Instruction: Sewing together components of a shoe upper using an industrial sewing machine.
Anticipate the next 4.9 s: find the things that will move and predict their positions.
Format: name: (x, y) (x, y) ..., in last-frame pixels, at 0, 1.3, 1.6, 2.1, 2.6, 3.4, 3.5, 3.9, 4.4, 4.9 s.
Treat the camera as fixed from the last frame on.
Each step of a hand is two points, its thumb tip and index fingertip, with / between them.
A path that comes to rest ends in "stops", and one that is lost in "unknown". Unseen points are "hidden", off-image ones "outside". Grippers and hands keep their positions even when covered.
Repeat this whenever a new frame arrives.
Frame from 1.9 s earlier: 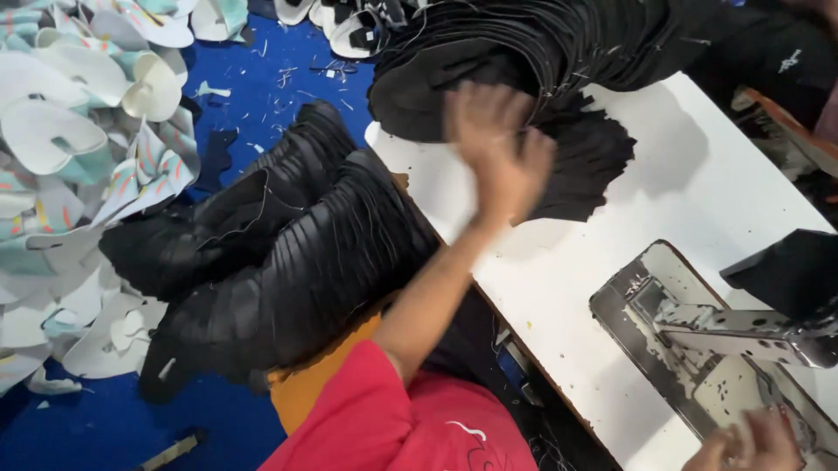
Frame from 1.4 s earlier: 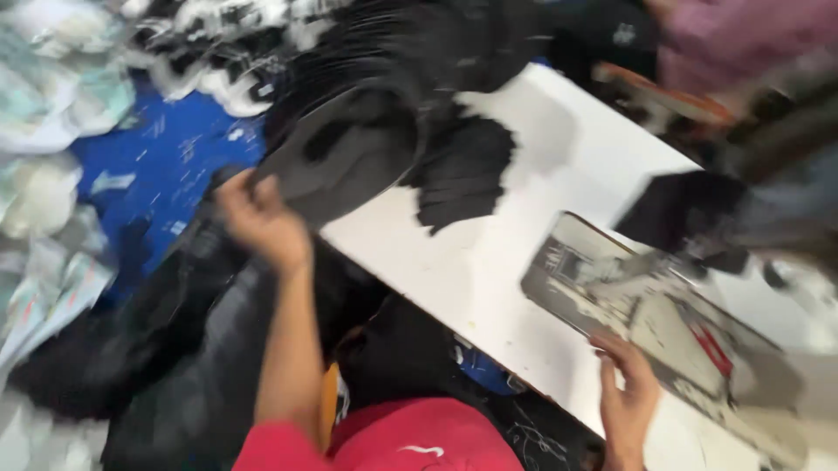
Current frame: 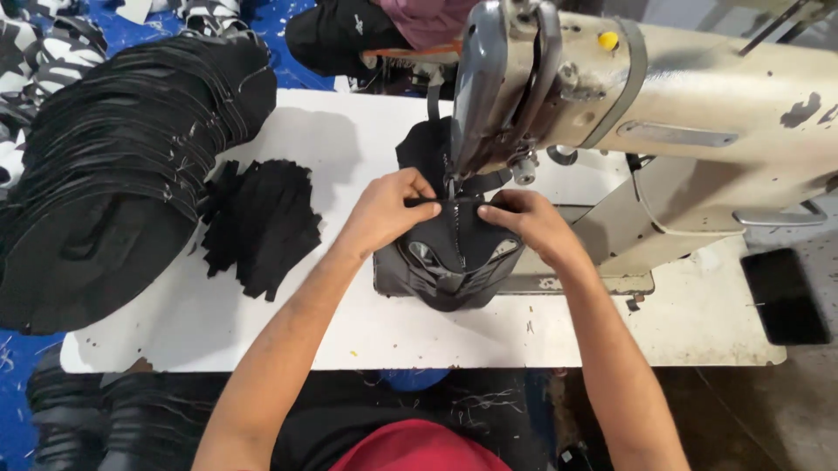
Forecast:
black shoe upper: (424, 149) (435, 115) (406, 102) (379, 125) stops
black shoe upper: (456, 255) (452, 240) (452, 240) (452, 240) (452, 240) (446, 237) (443, 240) (443, 252) stops
red thread snips: hidden hidden hidden (495, 278) (532, 264) stops
narrow black fabric strip: hidden hidden hidden (313, 246) (310, 247) (379, 305) (385, 300) (410, 280) (441, 255) (447, 261)
left hand: (438, 208)/(427, 193) (445, 145)/(428, 108) (395, 94)/(375, 79) (314, 263)/(304, 259) (297, 256)/(290, 253) (397, 267)/(403, 259) (395, 266)/(410, 259) (443, 220)/(448, 215) (441, 229)/(435, 223) (446, 237)/(435, 233)
right hand: (482, 212)/(487, 212) (496, 159)/(491, 147) (518, 162)/(525, 158) (515, 270)/(519, 252) (519, 292)/(523, 275) (496, 265)/(489, 256) (499, 269)/(486, 253) (472, 252)/(461, 237) (469, 247)/(466, 239) (468, 246)/(470, 246)

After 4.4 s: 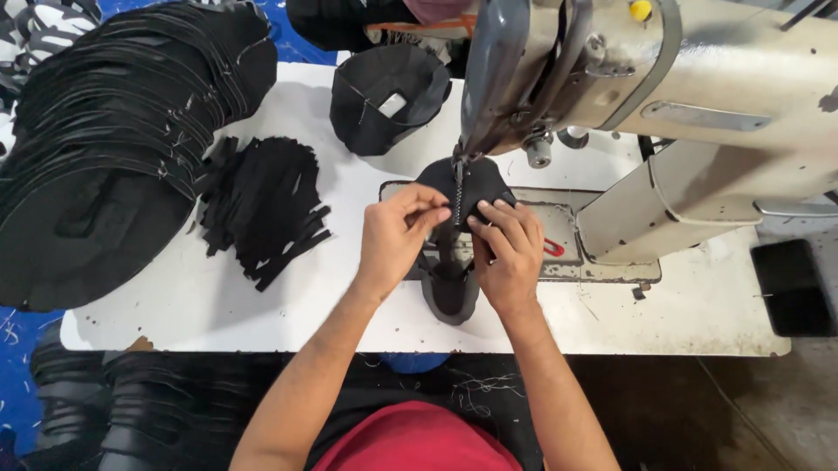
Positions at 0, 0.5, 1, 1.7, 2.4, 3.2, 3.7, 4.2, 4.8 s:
narrow black fabric strip: (446, 238) (451, 239) (437, 236) (443, 221) (461, 233) (455, 221) (451, 140) stops
left hand: (448, 211)/(441, 204) (452, 220)/(441, 214) (456, 207)/(442, 206) (457, 193)/(440, 188) (448, 221)/(458, 206) (442, 209)/(455, 195) (439, 146)/(439, 130) (438, 198)/(412, 206) (393, 208)/(377, 177)
right hand: (475, 230)/(473, 222) (475, 229)/(476, 229) (473, 231)/(474, 227) (478, 214)/(478, 200) (477, 205)/(478, 192) (681, 250)/(739, 217) (671, 246)/(730, 214) (702, 240)/(767, 199) (672, 243)/(735, 213)

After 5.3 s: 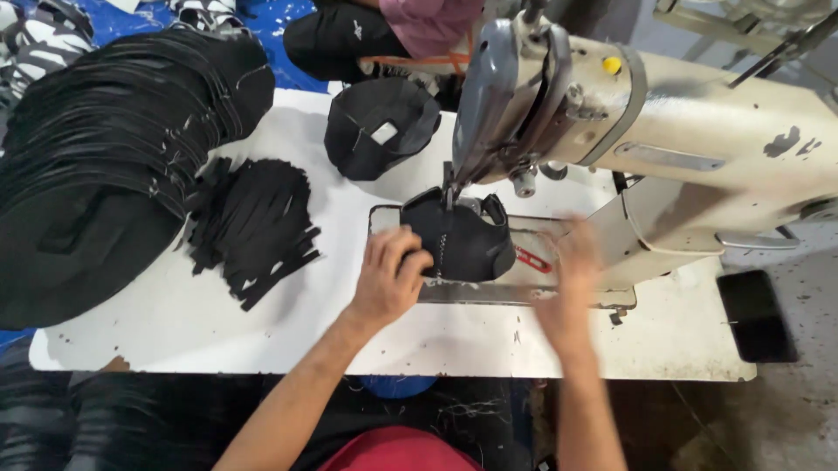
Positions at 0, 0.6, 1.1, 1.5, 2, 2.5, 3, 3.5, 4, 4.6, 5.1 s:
black shoe upper: (456, 238) (448, 233) (448, 202) (425, 175) (425, 175) (425, 175) (425, 175) (425, 175) (425, 175) (430, 142) (439, 122)
black shoe upper: (79, 255) (79, 255) (79, 255) (79, 255) (98, 267) (314, 319) (402, 281) (453, 270) (452, 244) (441, 236) (441, 236)
left hand: (421, 267)/(426, 256) (420, 266)/(440, 222) (431, 225)/(431, 205) (392, 246)/(377, 221) (82, 320)/(4, 352) (237, 311)/(210, 299) (446, 330)/(434, 314) (448, 254)/(440, 233) (437, 200)/(431, 199) (425, 164)/(397, 127) (439, 154)/(418, 122)
right hand: (523, 282)/(544, 232) (479, 274)/(462, 228) (488, 234)/(475, 185) (465, 305)/(470, 299) (463, 307)/(459, 299) (478, 310)/(460, 295) (463, 322)/(475, 317) (475, 260)/(490, 245) (473, 206)/(478, 200) (521, 261)/(527, 251) (515, 178)/(513, 173)

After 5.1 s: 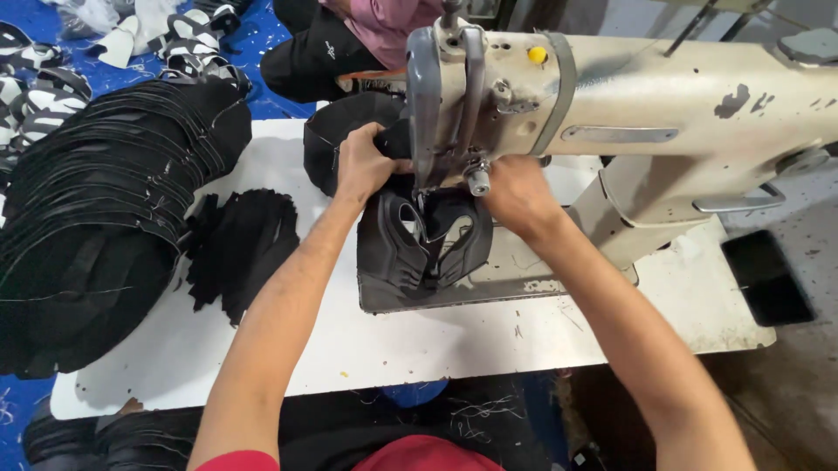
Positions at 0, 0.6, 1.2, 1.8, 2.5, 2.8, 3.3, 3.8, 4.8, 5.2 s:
black shoe upper: (340, 137) (340, 164) hidden hidden hidden hidden hidden hidden hidden hidden
black shoe upper: (395, 141) (365, 155) hidden hidden hidden hidden hidden hidden hidden hidden
black shoe upper: (428, 242) (428, 242) (431, 258) (445, 242) (435, 266) (426, 266) (427, 264) (423, 265) (430, 274) (431, 275)
red thread snips: hidden (504, 248) (520, 280) stops
narrow black fabric strip: hidden hidden hidden hidden hidden hidden hidden (299, 281) (428, 253) (431, 262)
left hand: (412, 169)/(388, 140) (354, 190)/(340, 191) (410, 296)/(364, 257) (437, 285)/(377, 230) (398, 271)/(413, 241) (404, 255)/(411, 244) (404, 255)/(413, 234) (306, 284)/(300, 278) (429, 237)/(416, 234) (425, 227)/(403, 231)
right hand: (489, 182)/(487, 178) (499, 245)/(508, 246) (480, 301)/(513, 265) (466, 278)/(510, 228) (476, 257)/(447, 241) (463, 259)/(444, 238) (464, 243)/(447, 225) (455, 251)/(444, 233) (452, 253)/(443, 236) (449, 255)/(441, 236)

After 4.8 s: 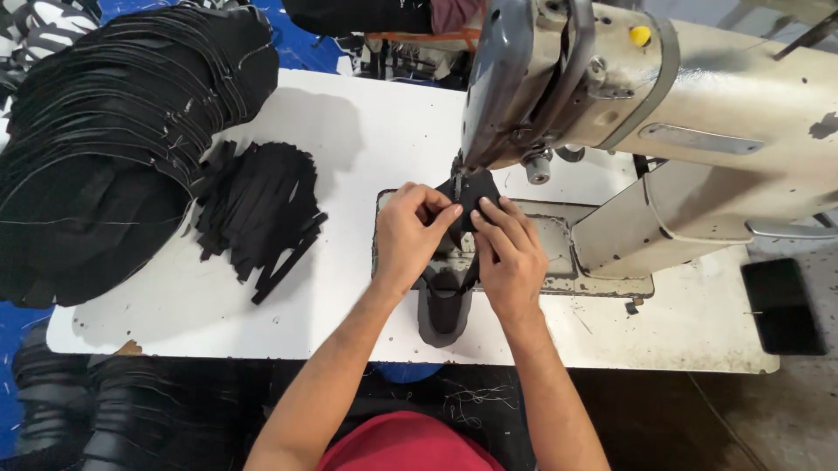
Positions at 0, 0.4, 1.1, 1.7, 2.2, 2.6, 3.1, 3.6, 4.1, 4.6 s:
black shoe upper: (452, 251) (452, 252) (447, 253) (449, 253) (449, 252) (451, 255) (457, 233) (454, 231) (464, 227) (463, 218)
narrow black fabric strip: (456, 229) (456, 236) (456, 240) (461, 237) (455, 234) (461, 88) stops
left hand: (459, 212)/(446, 208) (455, 202)/(432, 202) (444, 218)/(446, 207) (443, 227)/(454, 218) (442, 213)/(451, 202) (436, 150)/(436, 140) (436, 205)/(406, 223) (377, 221)/(379, 222) (435, 248)/(432, 255) (427, 254)/(455, 217)
right hand: (480, 233)/(474, 214) (476, 234)/(473, 213) (479, 219)/(476, 199) (480, 215)/(477, 195) (618, 214)/(650, 179) (677, 262)/(731, 234) (701, 248)/(771, 211) (687, 258)/(747, 232) (682, 246)/(756, 229) (479, 264)/(469, 228)

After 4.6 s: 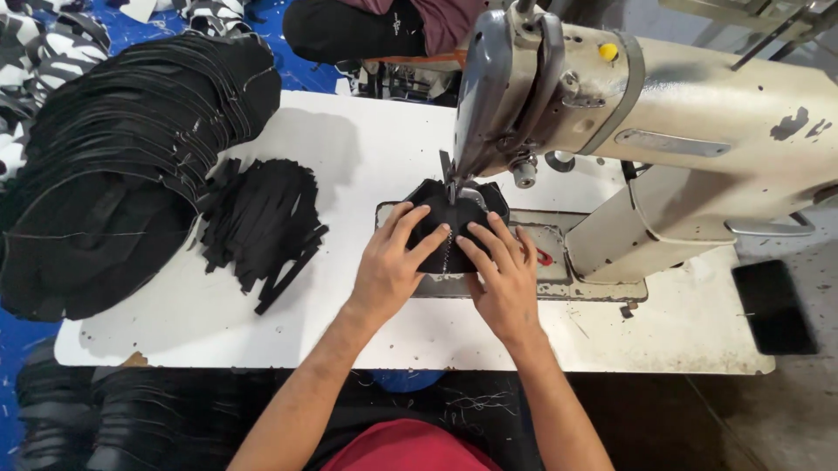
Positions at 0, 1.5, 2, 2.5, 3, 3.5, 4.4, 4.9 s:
black shoe upper: (454, 229) (444, 175) (444, 175) (444, 175) (444, 175) (444, 175) (443, 127) (409, 137)
black shoe upper: (94, 243) (122, 296) (415, 306) (461, 336) (454, 244) (445, 234) stops
red thread snips: (542, 255) (542, 255) (542, 255) (542, 255) hidden hidden hidden (527, 186)
left hand: (422, 264)/(447, 228) (56, 352)/(45, 364) (371, 306)/(368, 297) (470, 357)/(467, 319) (450, 212)/(441, 201) (438, 184)/(432, 180) (451, 156)/(441, 125) (366, 137)/(342, 113)
right hand: (472, 273)/(460, 239) (457, 337)/(449, 325) (481, 328)/(482, 317) (491, 356)/(496, 290) (484, 219)/(494, 212) (490, 183)/(492, 187) (510, 180)/(506, 168) (526, 195)/(546, 202)

